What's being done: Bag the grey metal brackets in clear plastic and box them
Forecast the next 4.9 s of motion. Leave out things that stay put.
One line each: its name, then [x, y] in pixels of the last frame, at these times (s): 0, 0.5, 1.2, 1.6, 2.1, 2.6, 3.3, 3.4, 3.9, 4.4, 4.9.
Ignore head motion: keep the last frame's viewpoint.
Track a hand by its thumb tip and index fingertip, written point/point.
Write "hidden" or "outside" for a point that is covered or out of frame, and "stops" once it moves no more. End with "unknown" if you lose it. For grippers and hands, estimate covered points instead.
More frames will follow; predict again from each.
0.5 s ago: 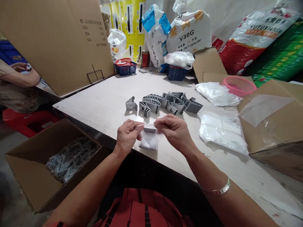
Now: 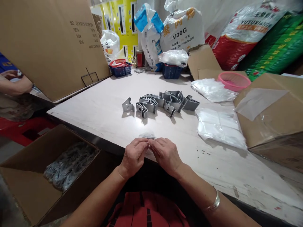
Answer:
grey metal bracket in clear plastic bag: [147, 138] [145, 136] [117, 117] [106, 107] [107, 115] stops
clear plastic bag: hidden hidden hidden hidden [214, 124] [189, 137] [168, 138] [163, 136] [165, 139] [181, 123] [165, 139]
left hand: [146, 148]/[151, 146] [142, 144]/[144, 142] [124, 125]/[127, 130] [114, 119]/[117, 120] [167, 142]/[166, 139] [183, 138]/[181, 137] [158, 139]/[151, 135] [156, 136]/[148, 134] [159, 131]/[149, 133] [181, 135]/[175, 131] [170, 125]/[164, 133]
right hand: [152, 145]/[146, 144] [149, 141]/[145, 132] [162, 142]/[162, 132] [207, 124]/[206, 125] [200, 128]/[201, 134] [190, 147]/[191, 137] [193, 128]/[206, 118] [179, 138]/[182, 129] [160, 144]/[161, 141] [193, 123]/[190, 123] [172, 139]/[164, 132]

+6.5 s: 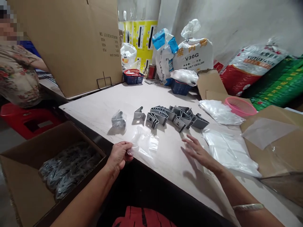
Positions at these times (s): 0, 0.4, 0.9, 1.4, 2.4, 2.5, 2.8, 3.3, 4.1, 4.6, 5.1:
clear plastic bag: hidden [142, 151] [145, 152] [150, 147] [157, 155] [157, 153] [162, 160] [160, 158] [163, 164] [164, 162] [181, 153]
grey metal bracket: hidden [149, 121] [152, 120] [181, 144] [179, 169] [179, 167] [176, 166] [171, 164] [174, 174] [175, 170] [194, 163]
right hand: [182, 149]/[181, 141] [180, 128]/[181, 129] [154, 125]/[156, 121] [186, 136]/[182, 134] [171, 155]/[167, 157] [173, 153]/[168, 155] [172, 156]/[167, 150] [174, 156]/[173, 160] [175, 165]/[176, 166] [179, 168]/[174, 174] [181, 154]/[186, 162]

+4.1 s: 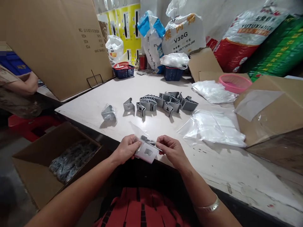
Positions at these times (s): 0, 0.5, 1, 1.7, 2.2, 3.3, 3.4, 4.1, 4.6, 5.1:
grey metal bracket in clear plastic bag: [109, 113] [109, 113] [109, 113] [109, 113] [109, 113] [108, 117] [109, 116] [133, 130] [133, 126] [128, 122]
clear plastic bag: [145, 146] [146, 144] [161, 134] [155, 137] [157, 140] [150, 141] [150, 137] [138, 132] [136, 129] [130, 123]
grey metal bracket: [146, 149] [147, 146] [163, 138] [156, 138] [157, 141] [150, 142] [151, 138] [137, 132] [137, 129] [131, 123]
left hand: [144, 142]/[138, 145] [143, 137]/[137, 142] [165, 134]/[150, 133] [142, 137]/[144, 134] [150, 130]/[149, 130] [107, 115]/[97, 115] [109, 114]/[104, 113] [132, 135]/[131, 126] [137, 126]/[131, 123] [126, 121]/[116, 111]
right hand: [155, 145]/[157, 146] [156, 146]/[154, 153] [165, 136]/[169, 142] [164, 142]/[158, 144] [168, 136]/[166, 137] [157, 144]/[152, 143] [155, 139]/[151, 137] [134, 140]/[134, 132] [145, 139]/[146, 127] [185, 136]/[184, 140]

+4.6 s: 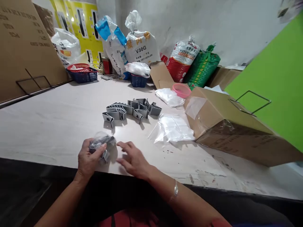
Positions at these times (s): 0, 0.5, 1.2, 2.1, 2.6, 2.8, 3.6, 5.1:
grey metal bracket in clear plastic bag: [100, 144] [92, 140] stops
clear plastic bag: [104, 147] [95, 141] stops
grey metal bracket: [105, 147] [97, 141] stops
clear plastic bag: [159, 131] [158, 136] [150, 154] [143, 154] [146, 140] [148, 139] [132, 150] [134, 151]
grey metal bracket: hidden hidden hidden hidden [106, 123] [106, 123] [104, 123] [157, 131]
grey metal bracket: hidden hidden hidden hidden hidden hidden [108, 120] [153, 129]
left hand: [104, 144]/[96, 142] [88, 144]/[70, 133] [147, 146]/[144, 146] [137, 146]/[130, 148] [142, 140]/[144, 146] [146, 142]/[144, 147] [138, 161]/[134, 163] [127, 147]/[119, 155]
right hand: [116, 159]/[116, 144] [156, 143]/[155, 147] [160, 133]/[159, 137] [159, 142]/[161, 137] [160, 137]/[164, 140] [150, 144]/[153, 145] [104, 122]/[112, 124] [160, 139]/[157, 132]

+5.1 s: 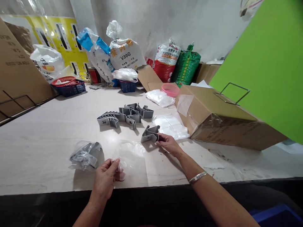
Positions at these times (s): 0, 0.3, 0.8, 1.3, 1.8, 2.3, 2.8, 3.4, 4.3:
clear plastic bag: [130, 161] [129, 159] [135, 161] [138, 162] [136, 164] [134, 172] [130, 166] [140, 168] [141, 170]
grey metal bracket: [151, 135] [165, 129] [168, 150] [144, 204] [147, 190] [139, 179] [133, 173] [142, 170] [141, 172]
left hand: [123, 158]/[115, 168] [124, 158]/[117, 165] [129, 156]/[121, 165] [138, 160]/[130, 170] [132, 165]/[132, 179] [142, 189]/[141, 191] [135, 182]/[134, 185] [135, 171]/[127, 170] [129, 166]/[128, 175]
right hand: [155, 143]/[152, 136] [169, 131]/[166, 129] [172, 146]/[171, 146] [156, 190]/[145, 196] [155, 181]/[150, 191] [147, 174]/[139, 170] [146, 181]/[151, 181] [153, 167]/[147, 166] [150, 172]/[148, 176]

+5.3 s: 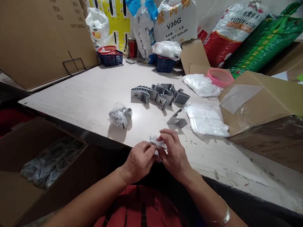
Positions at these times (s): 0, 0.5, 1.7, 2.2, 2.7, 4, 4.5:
grey metal bracket in clear plastic bag: [119, 116] [119, 116] [115, 112] [122, 111] stops
clear plastic bag: [156, 144] [157, 144] [120, 118] [126, 115] stops
grey metal bracket: [157, 146] [157, 145] [122, 117] [127, 115] stops
clear plastic bag: hidden hidden hidden [209, 116] [209, 117] [168, 135] [166, 146]
left hand: [156, 155]/[159, 152] [154, 147]/[156, 151] [119, 112]/[117, 111] [121, 102]/[116, 105] unknown
right hand: [164, 145]/[158, 141] [158, 147]/[152, 140] [122, 127]/[121, 118] [200, 122]/[198, 121] [199, 124]/[198, 125] [175, 160]/[174, 153] [178, 152]/[169, 142]

